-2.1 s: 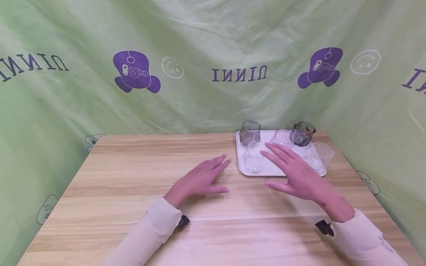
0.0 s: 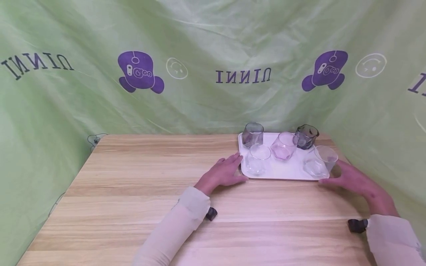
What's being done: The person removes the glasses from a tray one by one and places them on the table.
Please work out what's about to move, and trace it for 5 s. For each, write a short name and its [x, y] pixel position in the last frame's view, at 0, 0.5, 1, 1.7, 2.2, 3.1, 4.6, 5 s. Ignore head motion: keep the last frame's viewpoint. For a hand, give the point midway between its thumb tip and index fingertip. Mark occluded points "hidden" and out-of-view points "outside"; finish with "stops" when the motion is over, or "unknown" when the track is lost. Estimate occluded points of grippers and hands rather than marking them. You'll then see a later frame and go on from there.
white rectangular tray: [282, 156] [282, 156] [282, 155] [282, 156] [282, 156] [269, 158] [251, 157] [251, 157]
clear faceted glass: [258, 160] [258, 160] [258, 160] [258, 159] [258, 160] [244, 163] [224, 162] [223, 162]
smoky gray faceted glass: [253, 135] [253, 135] [253, 135] [253, 135] [252, 135] [240, 138] [222, 137] [222, 137]
pink faceted glass: [284, 147] [284, 147] [284, 147] [284, 147] [284, 147] [271, 149] [252, 148] [252, 148]
dark textured glass: [306, 137] [306, 137] [306, 137] [306, 137] [306, 137] [293, 138] [275, 137] [275, 137]
clear faceted glass: [321, 162] [321, 162] [321, 162] [320, 161] [320, 162] [307, 163] [285, 162] [285, 162]
left hand: [245, 167] [246, 166] [246, 166] [245, 167] [245, 169] [231, 171] [211, 170] [211, 170]

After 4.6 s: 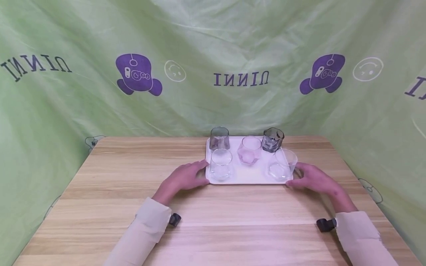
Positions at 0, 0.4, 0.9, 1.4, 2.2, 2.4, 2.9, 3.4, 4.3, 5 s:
clear faceted glass: [221, 165] [221, 165] [221, 165] [221, 165] [221, 164] [221, 164] [221, 164] [217, 159] [180, 154] [153, 148]
left hand: [209, 172] [209, 172] [211, 170] [218, 164] [224, 162] [224, 162] [224, 162] [219, 159] [182, 151] [152, 141]

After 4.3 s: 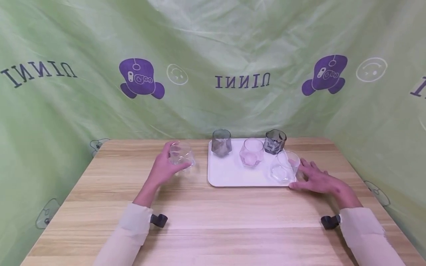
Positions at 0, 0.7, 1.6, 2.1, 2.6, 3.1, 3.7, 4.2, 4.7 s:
clear faceted glass: [182, 156] [156, 150] [131, 146] stops
left hand: [184, 153] [155, 143] [129, 141] [128, 142] [127, 145] [122, 140] [132, 131] [162, 138] [188, 147]

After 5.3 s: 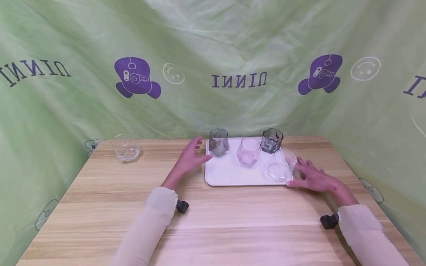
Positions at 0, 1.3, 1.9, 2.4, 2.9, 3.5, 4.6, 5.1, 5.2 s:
smoky gray faceted glass: [219, 142] [219, 142] [219, 141] [219, 141] [219, 144] [215, 142] [183, 144] [167, 143] [164, 144]
left hand: [207, 147] [219, 139] [219, 140] [219, 140] [219, 142] [215, 142] [183, 143] [165, 143] [163, 142]

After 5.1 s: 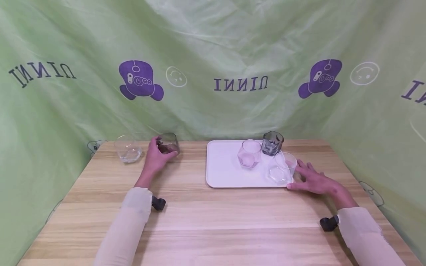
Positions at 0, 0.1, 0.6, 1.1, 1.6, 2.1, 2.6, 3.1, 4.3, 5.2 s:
smoky gray faceted glass: [168, 145] [166, 145] [159, 144] stops
left hand: [167, 144] [164, 144] [158, 142] [156, 143] [155, 144] [155, 144] [154, 133] [184, 136] [239, 155] [250, 151]

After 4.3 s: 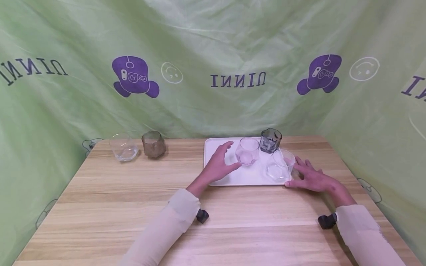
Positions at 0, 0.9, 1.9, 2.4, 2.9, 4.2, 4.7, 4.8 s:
pink faceted glass: [248, 151] [248, 151] [249, 150] [249, 151] [248, 152] [209, 141] [195, 140] [193, 140]
left hand: [237, 153] [248, 149] [249, 150] [249, 150] [247, 151] [208, 141] [194, 139] [192, 139]

